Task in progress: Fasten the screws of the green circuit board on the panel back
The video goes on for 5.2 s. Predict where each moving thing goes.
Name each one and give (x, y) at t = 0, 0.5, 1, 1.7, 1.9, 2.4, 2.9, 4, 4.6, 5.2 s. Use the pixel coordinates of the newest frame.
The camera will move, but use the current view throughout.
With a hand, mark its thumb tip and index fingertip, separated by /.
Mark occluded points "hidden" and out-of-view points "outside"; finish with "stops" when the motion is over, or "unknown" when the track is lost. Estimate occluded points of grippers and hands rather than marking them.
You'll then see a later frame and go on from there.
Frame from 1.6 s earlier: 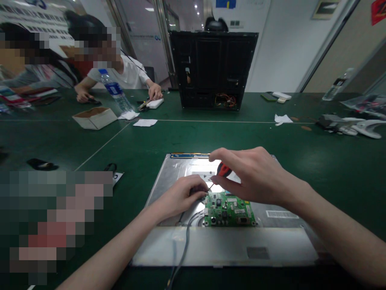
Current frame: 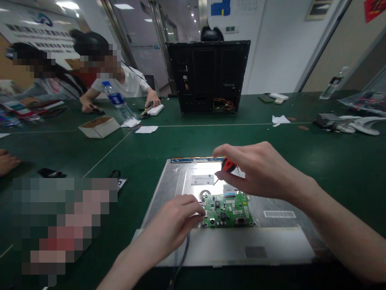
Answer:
red and black screwdriver: (226, 168) (225, 168) (226, 169) (223, 187) (219, 198) (214, 206) (214, 205) (214, 207) stops
left hand: (199, 215)/(205, 220) (202, 225)/(211, 230) (202, 228)/(208, 231) (198, 229)/(206, 230) (199, 234)/(205, 235) (200, 235)/(205, 235) (201, 235)/(206, 233) (201, 234)/(206, 235) (200, 232)/(206, 233) (201, 231)/(206, 234)
right hand: (217, 173)/(214, 160) (218, 173)/(214, 161) (216, 175)/(214, 163) (214, 194)/(217, 189) (211, 204)/(213, 200) (208, 212)/(209, 209) (208, 211)/(209, 207) (208, 211)/(210, 209) (203, 222)/(205, 206) (211, 216)/(202, 208)

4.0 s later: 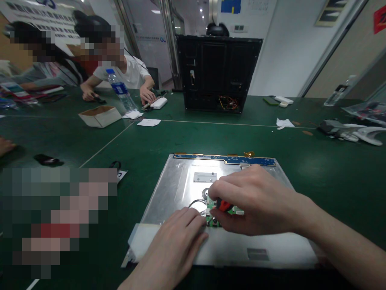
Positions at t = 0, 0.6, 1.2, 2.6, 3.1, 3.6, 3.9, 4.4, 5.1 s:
right hand: (216, 209)/(217, 207) (210, 220)/(211, 204) (218, 214)/(210, 205) (216, 212)/(210, 204) (226, 221)/(211, 209) (216, 214)/(212, 206) (224, 218)/(211, 208) (221, 218)/(211, 208) (224, 220)/(211, 208)

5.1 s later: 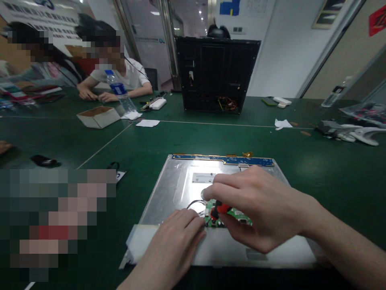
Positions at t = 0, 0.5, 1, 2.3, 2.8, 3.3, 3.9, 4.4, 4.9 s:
right hand: (223, 220)/(209, 208) (222, 220)/(210, 208) (223, 215)/(216, 205) (220, 211)/(218, 206) (220, 213)/(219, 208) (220, 211)/(218, 205) (220, 217)/(217, 206) (218, 219)/(217, 207) (216, 218)/(218, 207)

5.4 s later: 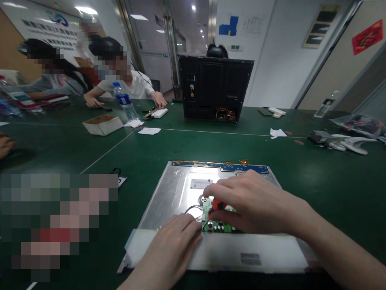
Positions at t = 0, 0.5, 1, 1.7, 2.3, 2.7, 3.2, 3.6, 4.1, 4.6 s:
right hand: (213, 214)/(211, 206) (218, 213)/(212, 207) (221, 215)/(215, 211) (217, 214)/(216, 208) (217, 217)/(214, 209) (218, 216)/(212, 209) (221, 220)/(219, 215) (220, 226)/(222, 217) (218, 221)/(220, 212) (217, 219)/(221, 209)

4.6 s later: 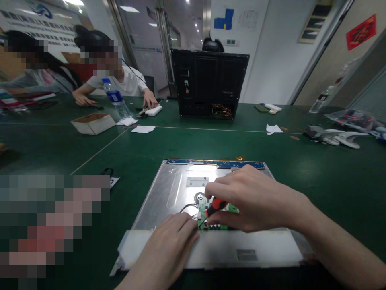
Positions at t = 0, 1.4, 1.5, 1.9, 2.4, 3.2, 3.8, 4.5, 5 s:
red and black screwdriver: (216, 206) (213, 206) (212, 205) (213, 204) (211, 190) (209, 193) (206, 197) stops
left hand: (193, 232)/(200, 233) (194, 231)/(200, 234) (194, 232)/(200, 233) (190, 236)/(198, 235) (198, 198)/(203, 204) (197, 198)/(201, 202) (199, 203)/(202, 208) (198, 208)/(201, 214) (198, 210)/(202, 216)
right hand: (212, 218)/(216, 207) (218, 213)/(212, 208) (215, 211)/(210, 207) (211, 212)/(210, 204) (201, 197)/(203, 183) (207, 205)/(204, 178) (202, 207)/(201, 180) (206, 206)/(203, 179) (204, 206)/(204, 182)

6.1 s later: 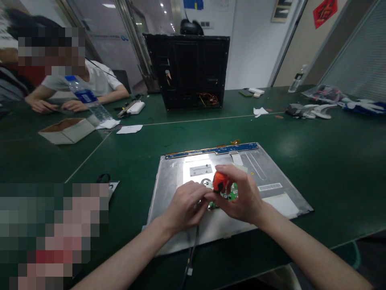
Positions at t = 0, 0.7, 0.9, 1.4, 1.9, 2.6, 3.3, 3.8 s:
right hand: (212, 194)/(214, 171) (213, 192)/(212, 164) (211, 193)/(211, 166) (212, 193)/(211, 167) (212, 193)/(211, 166) (212, 192)/(213, 161) (213, 191)/(211, 165) (214, 191)/(214, 163)

